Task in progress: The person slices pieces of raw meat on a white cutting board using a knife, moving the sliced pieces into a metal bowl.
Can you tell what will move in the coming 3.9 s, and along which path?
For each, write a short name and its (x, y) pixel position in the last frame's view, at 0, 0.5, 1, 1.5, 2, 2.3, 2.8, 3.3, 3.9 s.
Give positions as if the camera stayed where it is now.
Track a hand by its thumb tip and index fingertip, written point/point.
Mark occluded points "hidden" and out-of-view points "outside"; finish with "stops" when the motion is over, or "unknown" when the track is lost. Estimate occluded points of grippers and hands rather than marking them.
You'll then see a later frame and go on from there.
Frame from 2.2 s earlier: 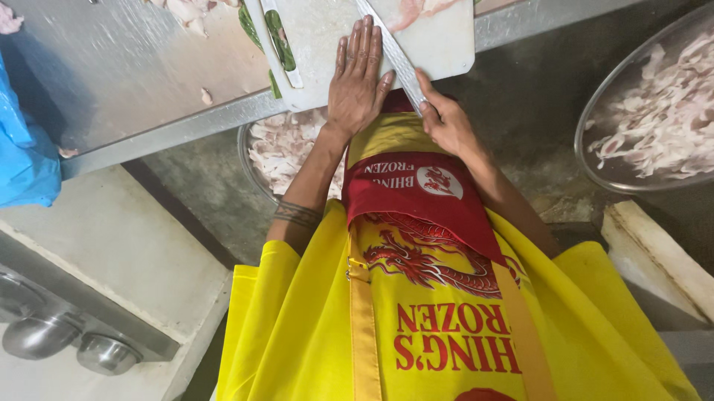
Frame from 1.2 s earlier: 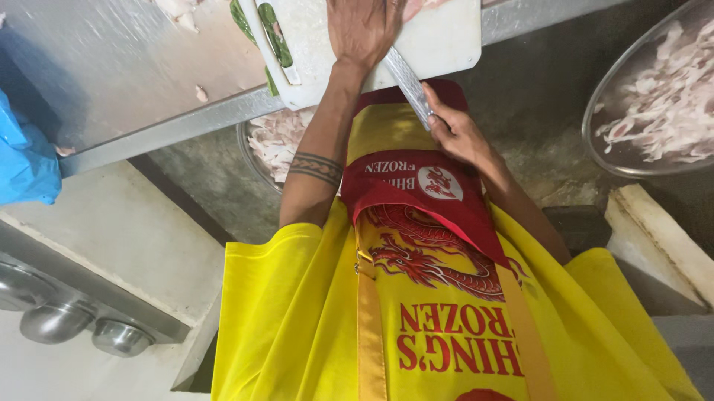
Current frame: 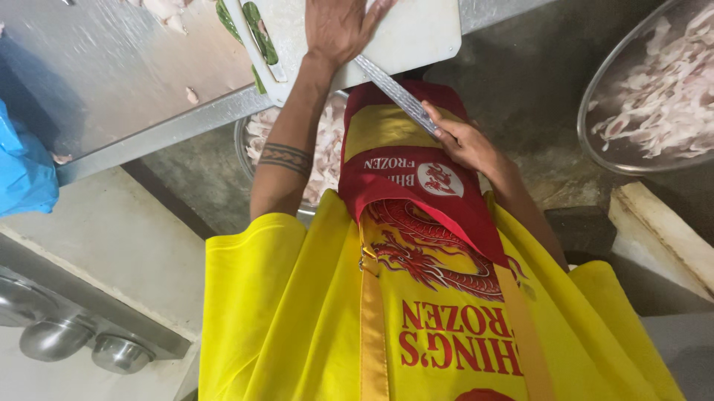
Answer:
kitchen knife with textured steel blade: (399, 95) (445, 61) (409, 7) (531, 56) (416, 49) outside outside (470, 2) outside
thin pink strip of raw meat: hidden (371, 25) (371, 25) outside hidden hidden hidden hidden hidden
right hand: (435, 130)/(426, 107) (471, 123)/(469, 88) (434, 78)/(430, 29) (508, 131)/(534, 87) (456, 84)/(450, 45) (560, 23)/outside (463, 30)/outside (485, 76)/(494, 28) (496, 72)/(512, 26)

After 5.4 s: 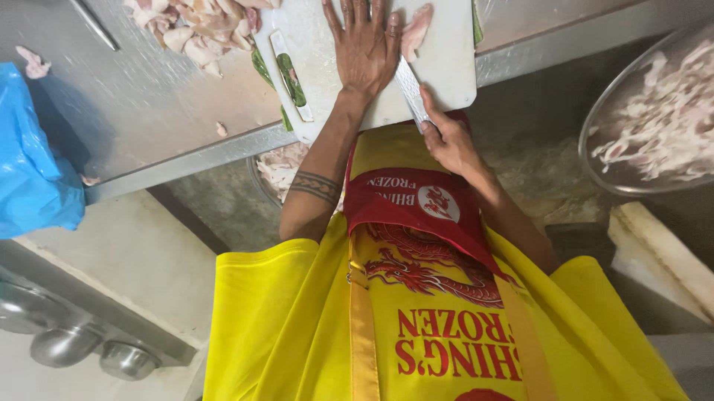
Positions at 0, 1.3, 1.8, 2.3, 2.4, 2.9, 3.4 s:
kitchen knife with textured steel blade: (408, 85) (404, 102) (392, 97) (425, 117) (427, 124) (441, 38) (405, 77)
pink raw meat piece with pale skin: (413, 33) hidden hidden (370, 58) (370, 58) (368, 71) hidden
right hand: (424, 129)/(424, 90) (424, 140)/(423, 103) (410, 134)/(408, 94) (456, 164)/(452, 134) (466, 165)/(459, 136) (463, 87)/(461, 48) (422, 118)/(423, 80)

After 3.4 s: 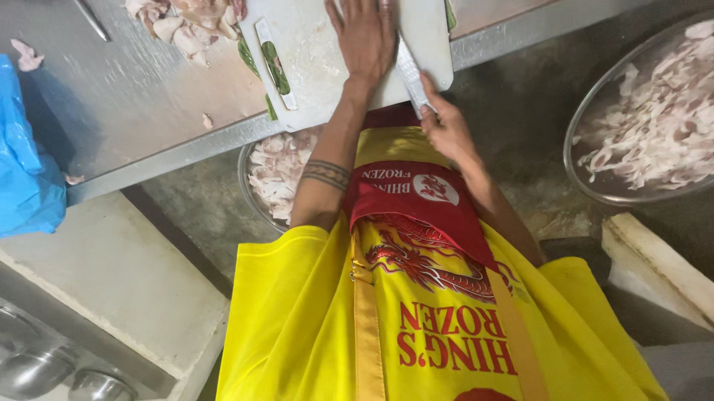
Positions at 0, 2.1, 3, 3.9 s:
kitchen knife with textured steel blade: (409, 74) (406, 108) (458, 70) (463, 69)
pink raw meat piece with pale skin: hidden (379, 45) (384, 52) (448, 38)
left hand: (381, 3)/outside (373, 30)/(370, 15) (375, 75)/(371, 53) (410, 63)/(425, 48)
right hand: (425, 113)/(426, 77) (437, 149)/(432, 117) (469, 124)/(475, 90) (472, 123)/(480, 87)

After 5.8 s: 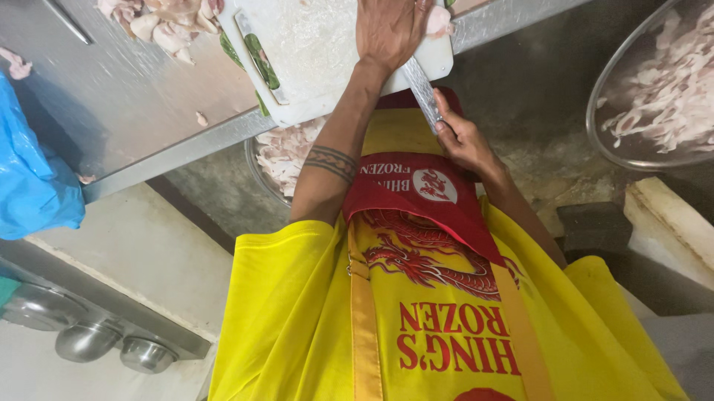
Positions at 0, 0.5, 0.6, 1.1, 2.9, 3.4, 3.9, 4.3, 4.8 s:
kitchen knife with textured steel blade: (417, 82) (416, 101) (423, 108) (445, 72) (404, 86) (403, 92) (406, 107) (452, 88) (503, 66)
pink raw meat piece with pale skin: (436, 21) (425, 26) (422, 30) (414, 33) (430, 18) (425, 19) (420, 20) (410, 27) (410, 45)
left hand: outside/(417, 0) (405, 19)/outside (391, 31)/outside (384, 60)/(381, 46) (404, 10)/outside unknown
right hand: (438, 127)/(437, 91) (449, 146)/(445, 116) (455, 150)/(450, 120) (468, 133)/(469, 99) (425, 123)/(420, 88) (428, 128)/(420, 94) (440, 144)/(430, 123) (477, 144)/(476, 111) (507, 125)/(520, 87)

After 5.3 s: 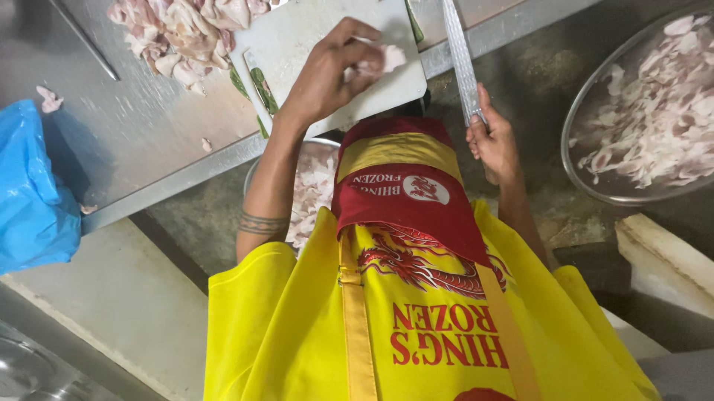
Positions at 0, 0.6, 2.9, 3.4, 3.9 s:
kitchen knife with textured steel blade: (462, 65) (371, 110) (368, 89) (366, 95) (384, 101)
pink raw meat piece with pale skin: (382, 60) (328, 64) hidden hidden (330, 53)
left hand: (373, 78)/(371, 67) (316, 67)/(303, 59) (358, 18)/(353, 28) (342, 24)/(338, 35) unknown
right hand: (471, 120)/(478, 87) (433, 138)/(408, 112) (386, 123)/(382, 90) (391, 132)/(387, 104) (415, 142)/(409, 114)

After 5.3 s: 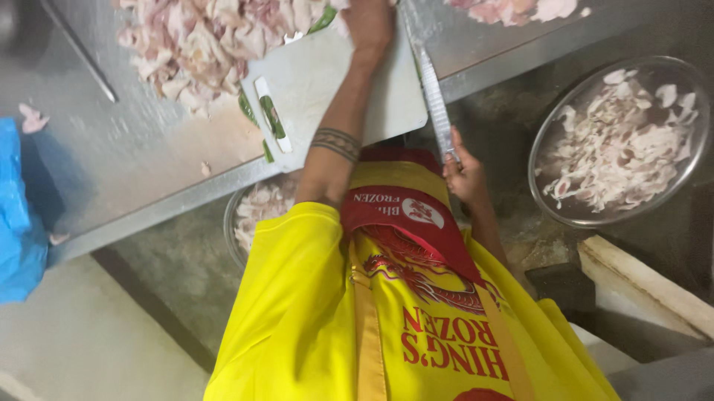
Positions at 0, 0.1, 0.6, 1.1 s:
long pale pink raw meat piece: hidden (395, 10) (406, 73) (383, 89)
left hand: (386, 7)/outside (386, 12)/outside (392, 53)/(393, 30) (372, 89)/(364, 92)

